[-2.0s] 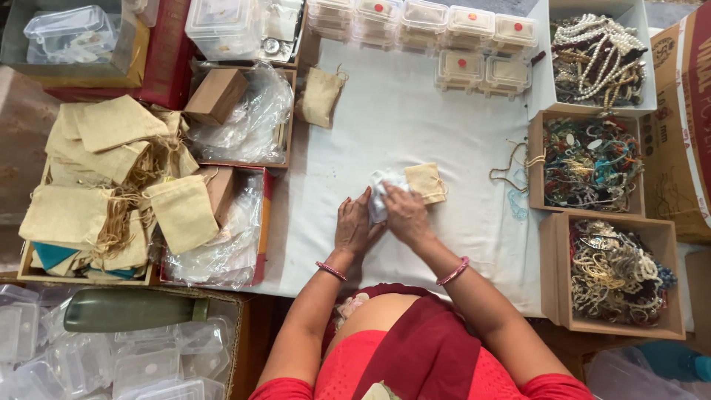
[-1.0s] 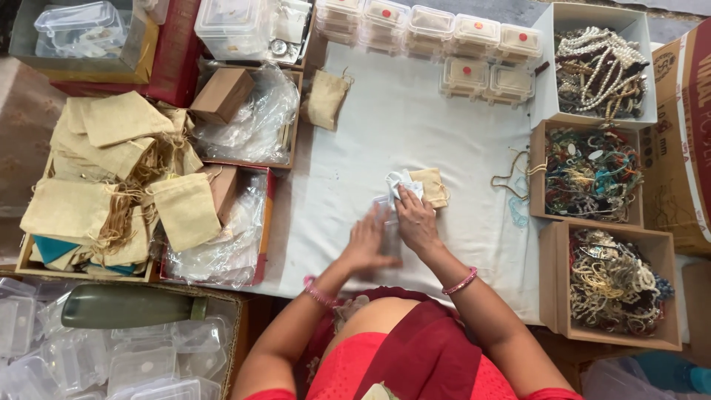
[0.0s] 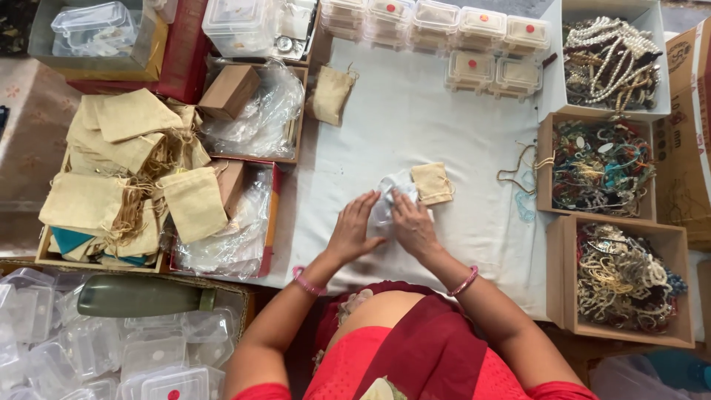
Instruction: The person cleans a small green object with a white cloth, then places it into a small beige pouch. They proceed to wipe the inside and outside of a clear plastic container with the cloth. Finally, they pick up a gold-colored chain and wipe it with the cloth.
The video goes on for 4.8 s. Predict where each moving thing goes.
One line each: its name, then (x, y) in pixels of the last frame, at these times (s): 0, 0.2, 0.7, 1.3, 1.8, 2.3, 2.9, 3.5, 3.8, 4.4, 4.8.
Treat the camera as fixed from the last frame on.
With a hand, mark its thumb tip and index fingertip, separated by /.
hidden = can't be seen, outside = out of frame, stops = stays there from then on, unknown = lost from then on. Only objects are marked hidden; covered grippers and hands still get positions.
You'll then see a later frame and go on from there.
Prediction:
white cloth: (397, 191) (396, 199) (376, 194) (377, 191) (411, 195) (384, 206) (411, 177) (393, 182) (389, 183) (388, 183) (380, 192)
small clear plastic container: (382, 212) (387, 208) (397, 202) (399, 202) (390, 210) (398, 206) (389, 202) (380, 210) (380, 210) (376, 210) (373, 215)
left hand: (387, 243)/(378, 191) (391, 233)/(380, 179) (382, 228)/(371, 183) (381, 227)/(369, 185) (387, 232)/(369, 187) (378, 226)/(369, 187) (382, 204)/(379, 196) (370, 195)/(384, 208) (369, 197)/(385, 207) (361, 192)/(382, 204) (357, 190)/(379, 196)
right hand: (398, 216)/(393, 202) (400, 227)/(391, 217) (385, 218)/(375, 210) (383, 218)/(377, 207) (419, 210)/(410, 203) (389, 231)/(386, 220) (410, 197)/(408, 178) (377, 213)/(385, 182) (381, 219)/(383, 187) (377, 217)/(382, 187) (367, 237)/(371, 199)

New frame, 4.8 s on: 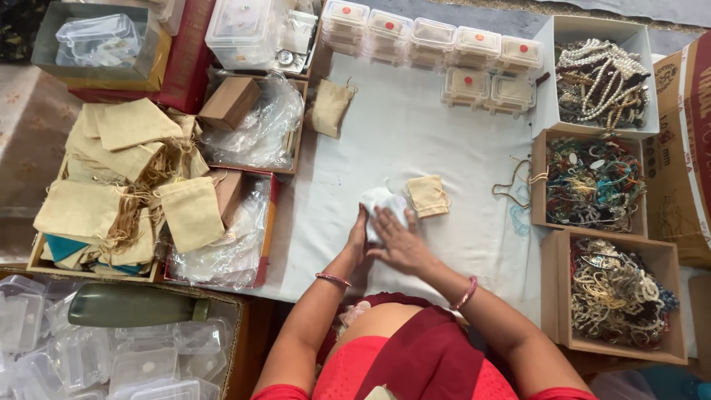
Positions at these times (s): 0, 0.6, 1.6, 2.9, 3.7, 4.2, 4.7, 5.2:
white cloth: (383, 208) (382, 213) (413, 198) (394, 204) (412, 222) (392, 207) (387, 228) (404, 203)
left hand: (361, 206)/(382, 212) (357, 206)/(380, 213) (366, 211)/(378, 217) (368, 218)/(381, 225) (385, 221)/(380, 217) (367, 213)/(369, 199) (368, 215)/(367, 201) (393, 236)/(391, 206)
right hand: (370, 252)/(374, 215) (369, 261)/(369, 223) (381, 230)/(387, 197) (371, 236)/(376, 202) (416, 240)/(411, 216) (388, 229)/(388, 204) (381, 254)/(384, 228) (404, 223)/(401, 203)

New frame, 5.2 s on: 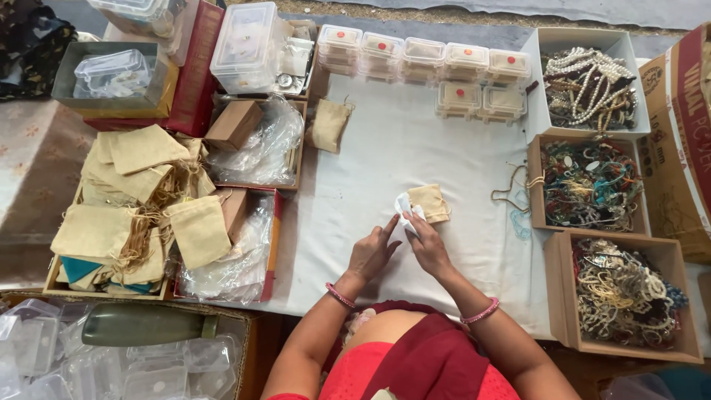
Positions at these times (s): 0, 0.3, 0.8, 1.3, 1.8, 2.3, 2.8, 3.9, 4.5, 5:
white cloth: (408, 209) (420, 216) (396, 217) (483, 209) (480, 213) stops
small clear plastic container: (394, 231) (391, 236) (384, 233) (388, 216) stops
small beige drawstring pouch: (429, 203) (429, 203) (429, 203) (429, 203) (438, 200) (408, 228) (409, 236) (408, 232) (414, 235) (411, 237)
left hand: (399, 244)/(395, 214) (392, 241)/(377, 222) (394, 245)/(379, 227) (400, 246)/(376, 211) (394, 242)/(388, 217) (406, 226)/(406, 219) (406, 232)/(409, 226) (407, 227)/(402, 222) (409, 228)/(409, 220) (394, 238)/(404, 233)
right hand: (409, 231)/(405, 212) (425, 229)/(424, 220) (399, 237)/(394, 223) (456, 229)/(456, 205) (449, 204)/(449, 198) (424, 224)/(427, 218) (417, 224)/(420, 219) (411, 235)/(411, 223) (418, 233)/(415, 224) (424, 233)/(416, 231)

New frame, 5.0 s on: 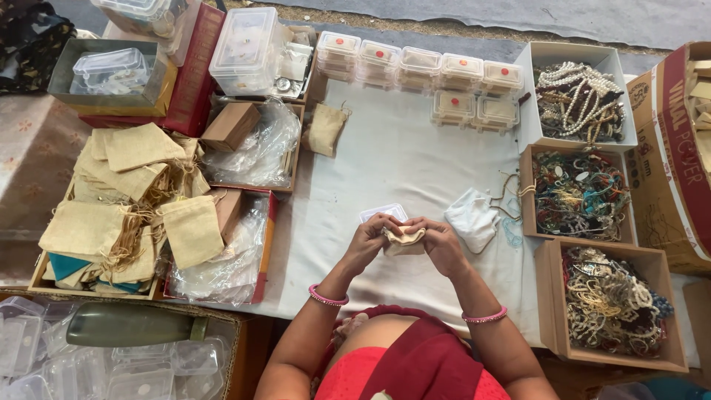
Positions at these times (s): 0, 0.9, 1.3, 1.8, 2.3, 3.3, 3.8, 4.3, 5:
white cloth: (473, 218) (473, 218) (473, 218) (473, 218) (473, 218) (473, 218) (473, 218) (448, 199) (405, 211)
small beige drawstring pouch: (404, 239) (407, 244) (392, 220) (383, 225) (382, 228) (389, 222) (387, 222) (392, 221) (380, 221)
left hand: (387, 239)/(398, 234) (379, 247)/(364, 202) (377, 246)/(358, 205) (380, 247)/(371, 210) (381, 242)/(377, 224) (378, 237)/(374, 228) (382, 238)/(377, 224) (387, 241)/(378, 218) (379, 239)/(372, 211)
right hand: (418, 235)/(410, 233) (410, 247)/(410, 235) (392, 227)/(391, 213) (395, 227)/(390, 222) (398, 230)/(391, 222) (394, 240)/(390, 226) (394, 243)/(390, 230) (455, 219)/(451, 210) (404, 238)/(395, 229)

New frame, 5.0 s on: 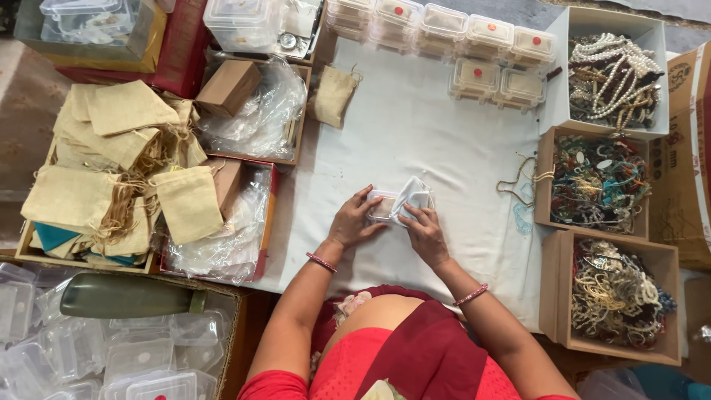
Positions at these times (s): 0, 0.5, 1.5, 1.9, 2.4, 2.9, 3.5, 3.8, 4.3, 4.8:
white cloth: (412, 199) (412, 196) (393, 186) (406, 198) (427, 195) (423, 194) (407, 191) (412, 187) (392, 187) (392, 188)
small clear plastic container: (394, 207) (392, 206) (383, 204) (387, 207) (392, 205) (390, 205) (384, 205) (386, 206) (379, 205) (379, 203)
left hand: (382, 226)/(378, 197) (382, 228)/(380, 199) (379, 224)/(371, 183) stops
right hand: (408, 226)/(400, 217) (407, 223)/(399, 211) (379, 219)/(372, 200) (411, 221)/(395, 219) (418, 214)/(416, 215) (419, 217)/(411, 203) (388, 208)/(388, 198) (404, 211)/(397, 197) (378, 212)/(375, 199) (382, 214)/(375, 199)

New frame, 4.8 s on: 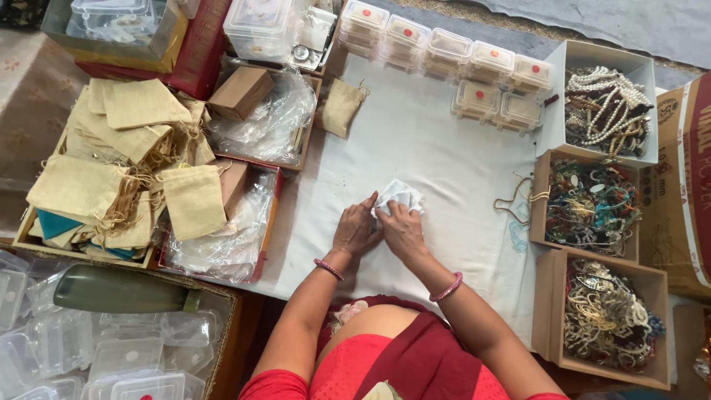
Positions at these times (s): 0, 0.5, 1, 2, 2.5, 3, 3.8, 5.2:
white cloth: (398, 198) (422, 199) (399, 210) (418, 221) (397, 197) (384, 208) (409, 196) (412, 204)
small clear plastic container: (384, 212) (391, 215) (384, 216) (393, 216) (379, 216) (400, 214) (386, 218) (389, 221)
left hand: (383, 232)/(373, 191) (388, 232)/(376, 193) (383, 232)/(375, 192) (389, 233)/(378, 195) (383, 235)/(369, 192) (375, 233)/(372, 192) (387, 238)/(372, 197) (373, 209)/(397, 230)
right hand: (386, 223)/(380, 208) (407, 216)/(405, 208) (398, 237)/(382, 225) (421, 230)/(412, 220) (388, 227)/(390, 212) (375, 234)/(377, 219) (401, 225)/(399, 206) (407, 230)/(406, 213)

